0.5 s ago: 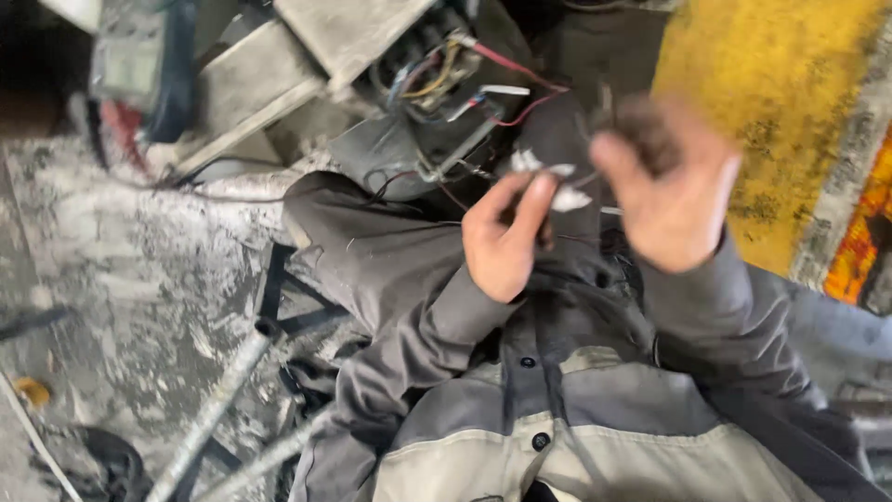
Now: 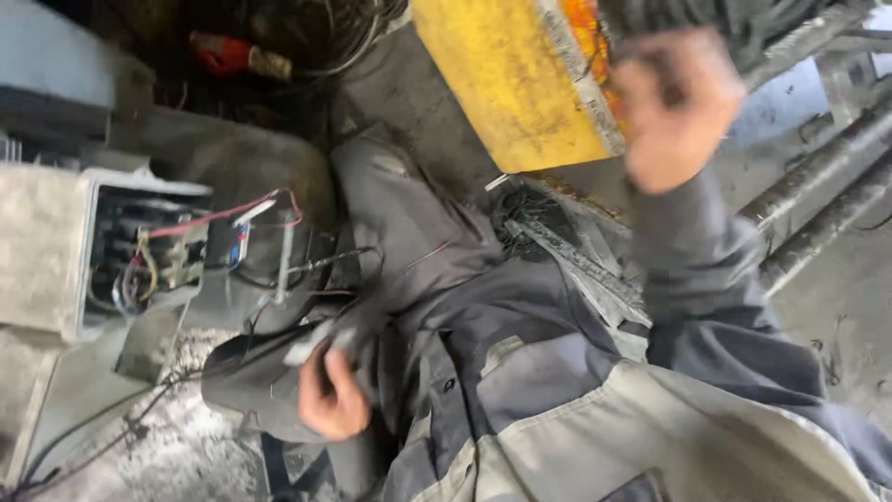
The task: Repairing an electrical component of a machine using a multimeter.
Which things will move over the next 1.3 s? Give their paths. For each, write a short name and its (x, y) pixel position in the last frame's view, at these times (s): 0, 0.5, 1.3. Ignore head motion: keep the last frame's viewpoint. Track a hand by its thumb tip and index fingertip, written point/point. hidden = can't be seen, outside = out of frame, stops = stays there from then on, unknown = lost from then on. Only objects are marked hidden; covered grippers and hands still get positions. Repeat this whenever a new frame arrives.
left hand: (332, 355)/(325, 343) (356, 445)/(343, 445) (390, 418)/(390, 408)
right hand: (627, 83)/(625, 69) outside (299, 413)/(266, 409)

